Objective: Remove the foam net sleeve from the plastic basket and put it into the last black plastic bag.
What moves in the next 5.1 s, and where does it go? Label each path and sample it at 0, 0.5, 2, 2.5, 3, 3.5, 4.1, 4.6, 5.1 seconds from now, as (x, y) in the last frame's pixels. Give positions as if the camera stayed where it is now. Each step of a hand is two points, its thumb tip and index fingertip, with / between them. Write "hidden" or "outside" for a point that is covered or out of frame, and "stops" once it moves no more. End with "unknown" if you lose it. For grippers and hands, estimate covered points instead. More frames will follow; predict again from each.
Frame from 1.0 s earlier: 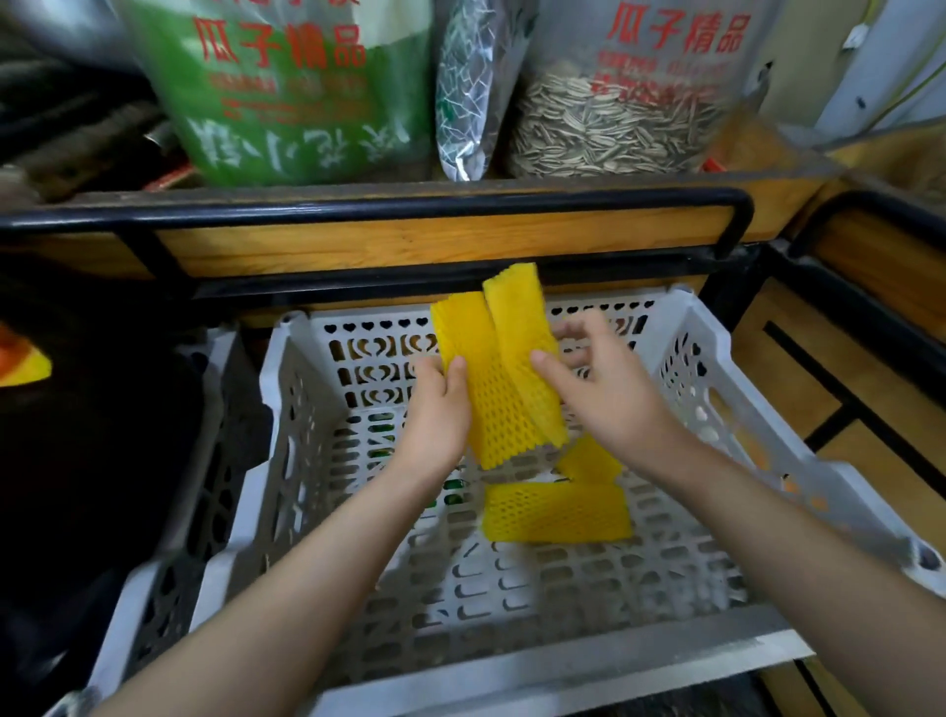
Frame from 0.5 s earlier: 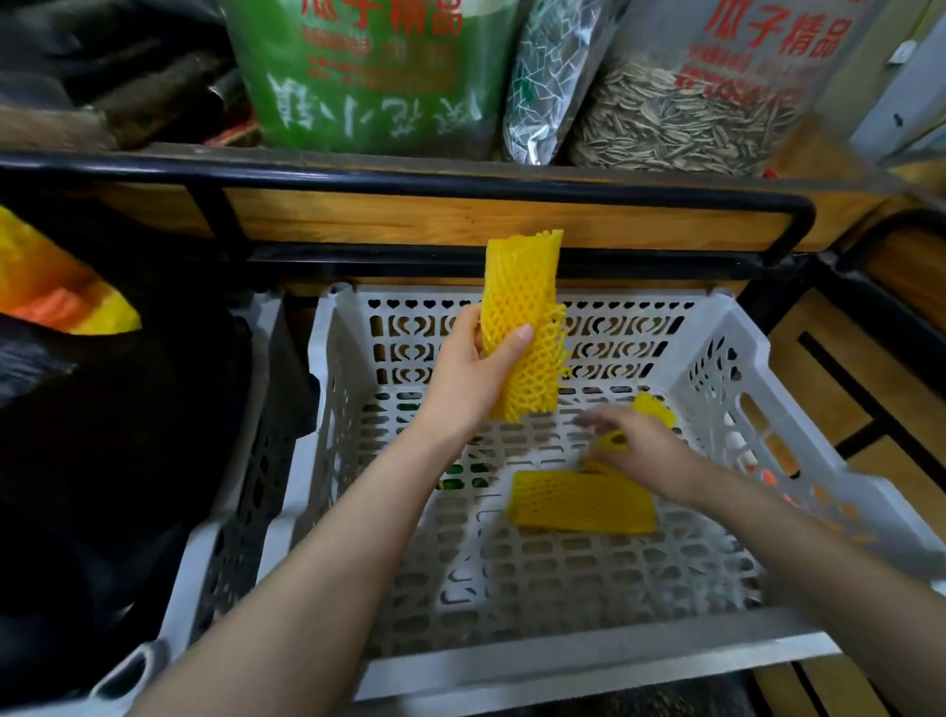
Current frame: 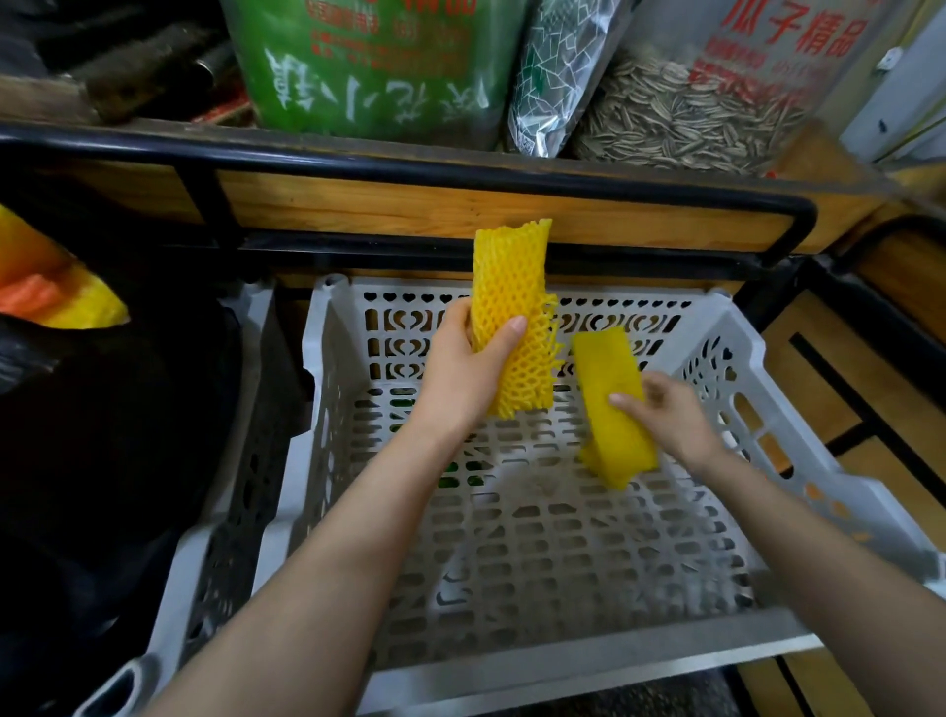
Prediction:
bunch of yellow foam net sleeves: (514, 318) (505, 319) hidden outside outside outside hidden hidden hidden
yellow foam net sleeve: (615, 404) (611, 426) hidden outside outside hidden hidden hidden hidden
yellow foam net sleeve: (594, 458) (636, 415) hidden outside outside outside hidden hidden hidden
black plastic bag of yellow and orange foam nets: (96, 451) (96, 451) (96, 451) (96, 451) outside (60, 472) (17, 437) hidden hidden
right hand: (611, 395)/(616, 400) (598, 428)/(678, 411) unknown

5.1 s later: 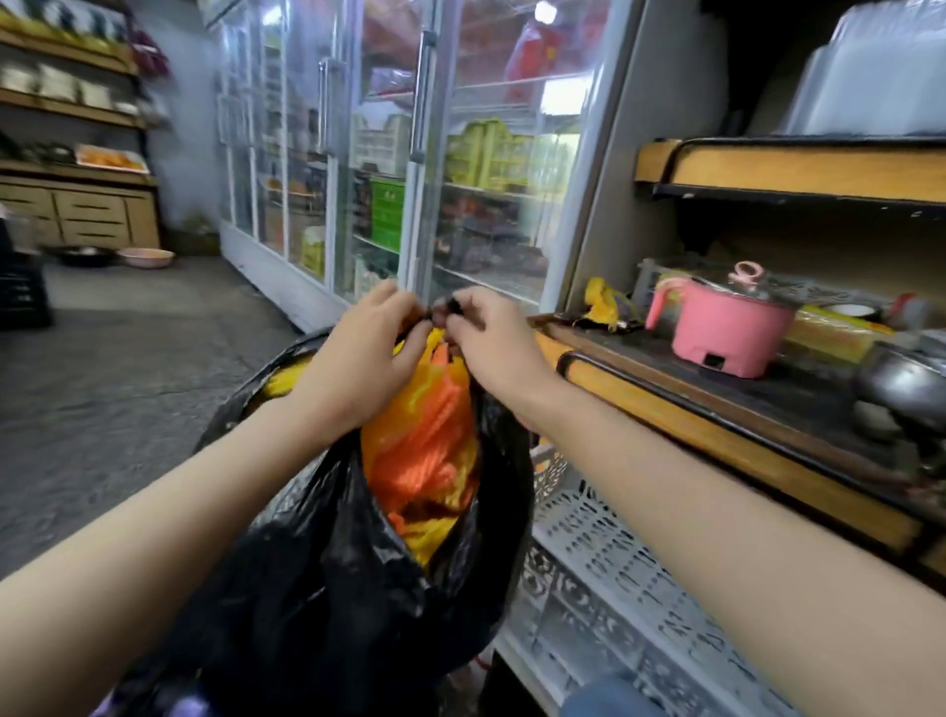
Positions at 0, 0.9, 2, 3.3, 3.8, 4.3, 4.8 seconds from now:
black plastic bag of yellow and orange foam nets: (392, 525) outside outside outside outside outside outside
left hand: (429, 317)/(421, 325) (436, 611)/(432, 620) (458, 700)/(439, 710) (369, 665)/(367, 678) (359, 685)/(358, 716) (379, 655)/(389, 668) (417, 704)/outside
right hand: (450, 313)/(436, 309) (439, 628)/(432, 623) (441, 716)/(422, 643) (463, 673)/(458, 700) (475, 694)/(472, 714) (450, 691)/(427, 700) outside

